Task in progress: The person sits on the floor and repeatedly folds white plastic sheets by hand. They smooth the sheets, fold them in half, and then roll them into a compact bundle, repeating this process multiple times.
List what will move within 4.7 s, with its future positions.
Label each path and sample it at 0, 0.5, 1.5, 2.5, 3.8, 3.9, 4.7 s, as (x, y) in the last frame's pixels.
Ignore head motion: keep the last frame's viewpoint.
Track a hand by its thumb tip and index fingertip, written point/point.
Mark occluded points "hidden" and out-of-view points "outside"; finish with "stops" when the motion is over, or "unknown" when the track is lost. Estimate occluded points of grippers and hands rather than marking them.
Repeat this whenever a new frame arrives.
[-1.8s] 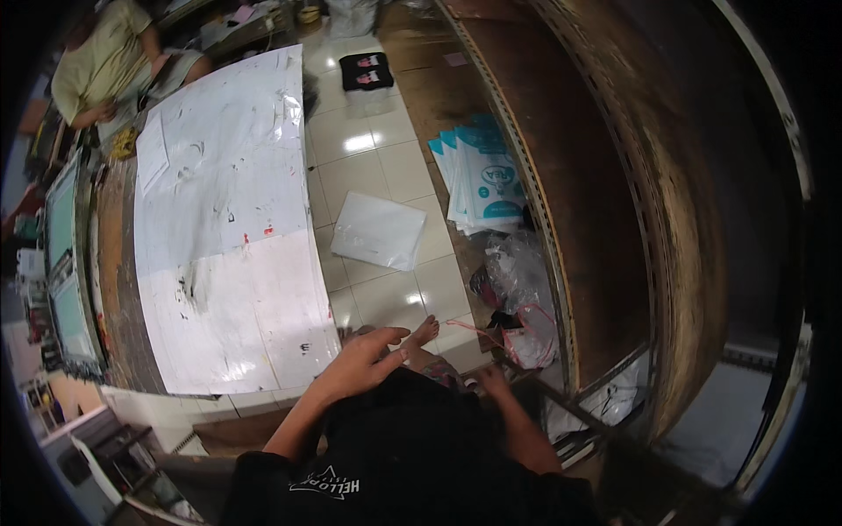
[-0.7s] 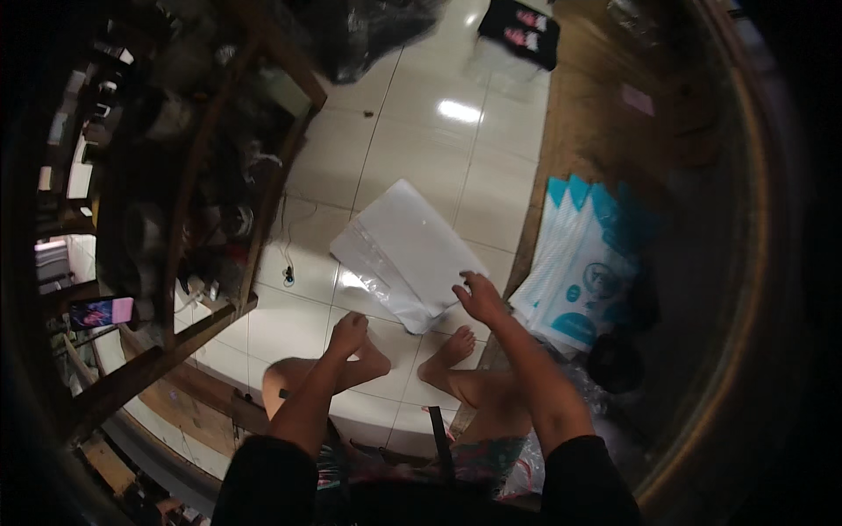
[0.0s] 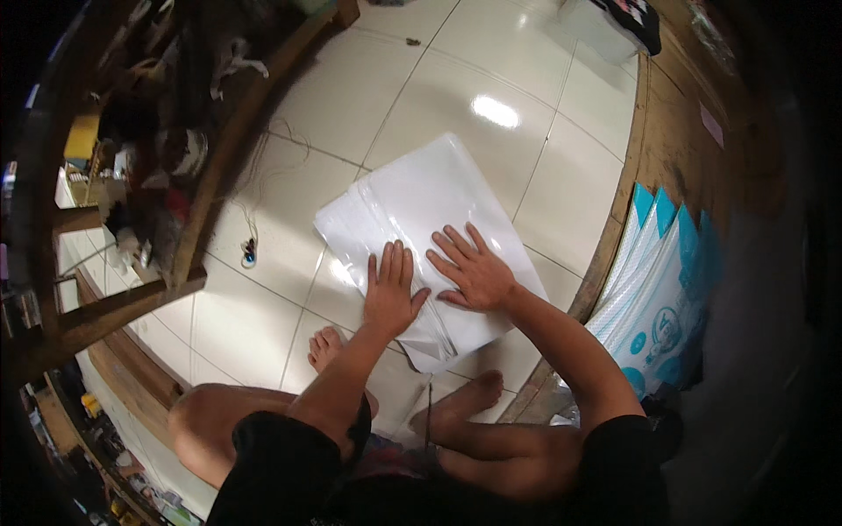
stack of white plastic sheets: (426, 250) (416, 234) (409, 239) (420, 231) stops
left hand: (427, 287)/(407, 248) (439, 269)/(416, 234) (441, 265)/(420, 230) (450, 279)/(432, 244) (450, 312)/(438, 280) (450, 314)/(438, 282) (461, 323)/(449, 290)
right hand: (441, 296)/(431, 251) (460, 283)/(442, 236) (464, 264)/(438, 225) (474, 273)/(438, 235) (456, 284)/(423, 250) (457, 284)/(424, 251) (476, 273)/(440, 242)

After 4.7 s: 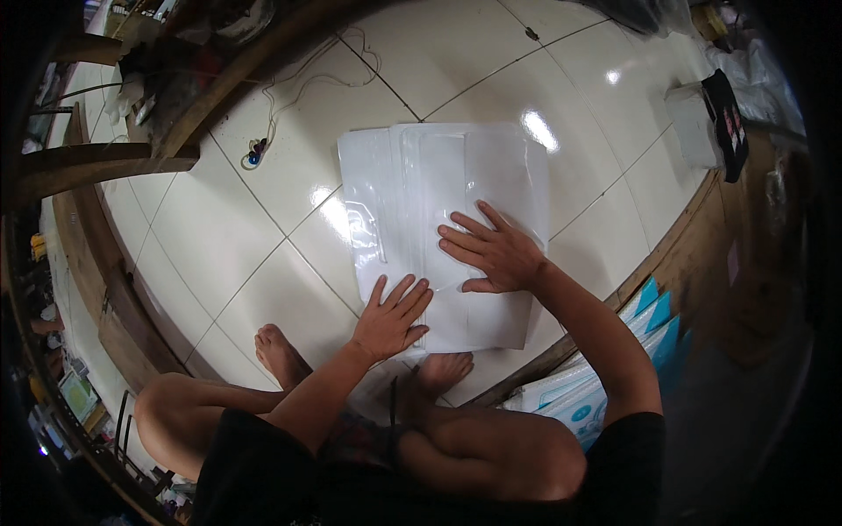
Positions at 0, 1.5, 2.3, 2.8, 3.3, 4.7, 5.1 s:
stack of white plastic sheets: (445, 234) (474, 232) (479, 235) (477, 234) (481, 237) (475, 230) (475, 229)
left hand: (425, 329)/(428, 292) (437, 326)/(427, 283) (438, 333)/(438, 295) (443, 328)/(449, 290) unknown
right hand: (465, 290)/(444, 244) (424, 289)/(411, 237) (553, 292)/(543, 246) (485, 282)/(477, 241) (557, 248)/(567, 211) (411, 294)/(395, 250) (420, 297)/(404, 240)

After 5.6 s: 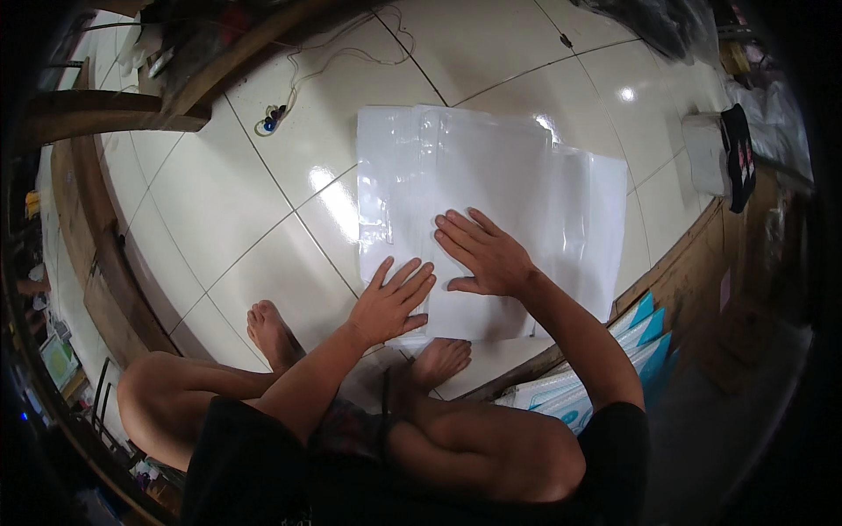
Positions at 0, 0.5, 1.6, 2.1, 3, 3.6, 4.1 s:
left hand: (423, 321)/(432, 281) (431, 315)/(434, 275) (429, 332)/(416, 282) stops
right hand: (450, 288)/(440, 232) (479, 284)/(474, 235) (460, 260)/(447, 207) (637, 285)/(639, 252) (405, 236)/(412, 178) (456, 259)/(442, 217) (639, 269)/(646, 244)

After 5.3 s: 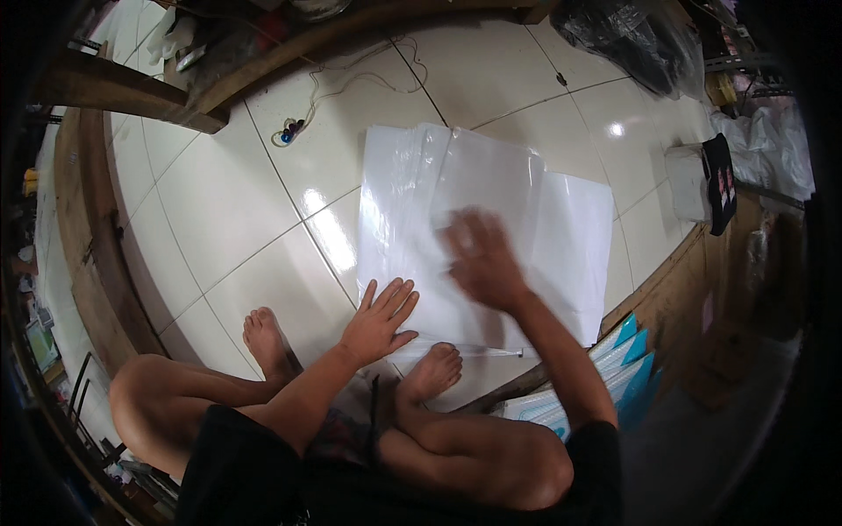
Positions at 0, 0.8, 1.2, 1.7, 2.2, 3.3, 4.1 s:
right hand: (451, 272)/(443, 233) (624, 305)/(638, 292) (403, 287)/(392, 248) (527, 300)/(524, 262) (496, 280)/(496, 241) (642, 293)/(651, 287) (415, 289)/(407, 241)

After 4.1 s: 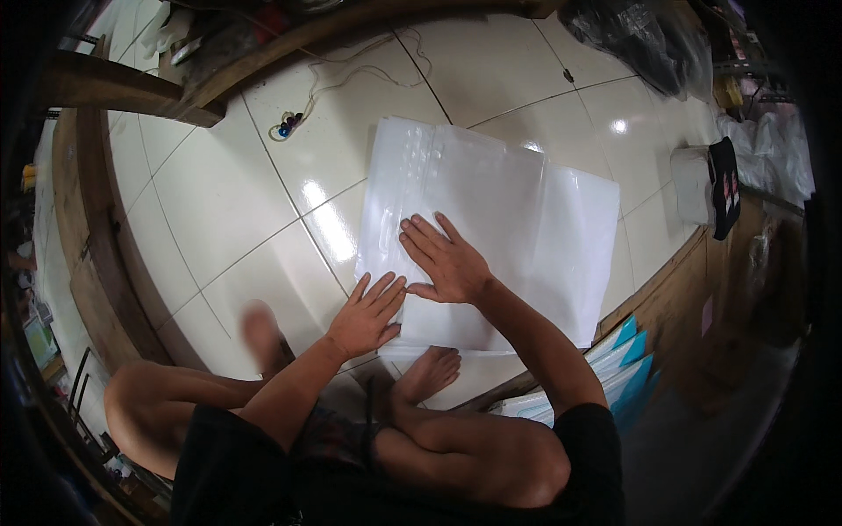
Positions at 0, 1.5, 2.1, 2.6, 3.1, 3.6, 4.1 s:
stack of white plastic sheets: (487, 239) (490, 247) (491, 248) (492, 244) (488, 248) (495, 251) (500, 258)
right hand: (412, 287)/(405, 238) (621, 288)/(637, 269) (572, 280)/(592, 250) (434, 279)/(434, 238) (494, 303)/(500, 256) (610, 340)/(622, 317) (425, 298)/(420, 255)

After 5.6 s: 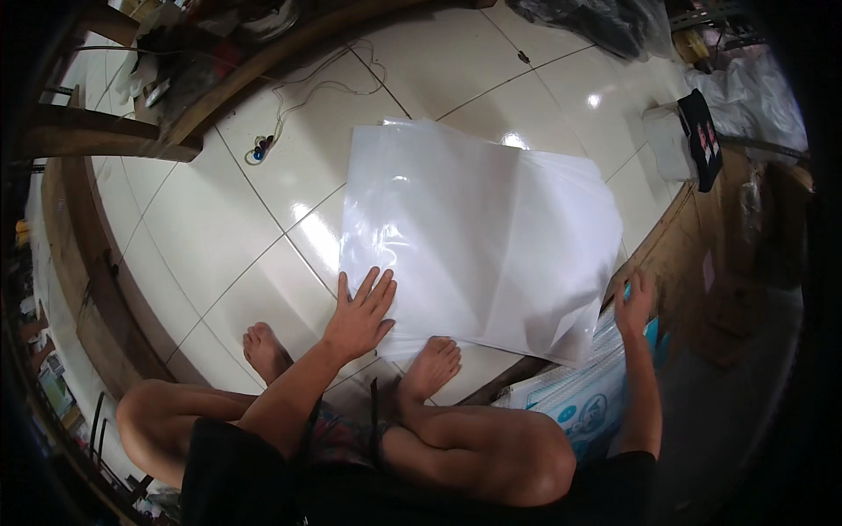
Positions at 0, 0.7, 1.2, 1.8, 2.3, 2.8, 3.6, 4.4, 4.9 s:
stack of white plastic sheets: (476, 242) (487, 240) (482, 240) (480, 240) (486, 239) (486, 236) (476, 232) (466, 234) (450, 229)
left hand: (391, 324)/(391, 283) (399, 326)/(395, 282) (393, 303)/(391, 266) (372, 256)/(366, 234) (397, 228)/(359, 190) (400, 247)/(354, 221) (375, 218)/(376, 215) (368, 239)/(378, 237) (353, 240)/(351, 243)
right hand: (616, 287)/(630, 268) (463, 281)/(455, 252) (604, 265)/(614, 256) (434, 257)/(441, 239) (612, 297)/(596, 294) (585, 259)/(598, 257) (580, 232)/(585, 215) (573, 230)/(584, 215) (566, 222)/(588, 214)

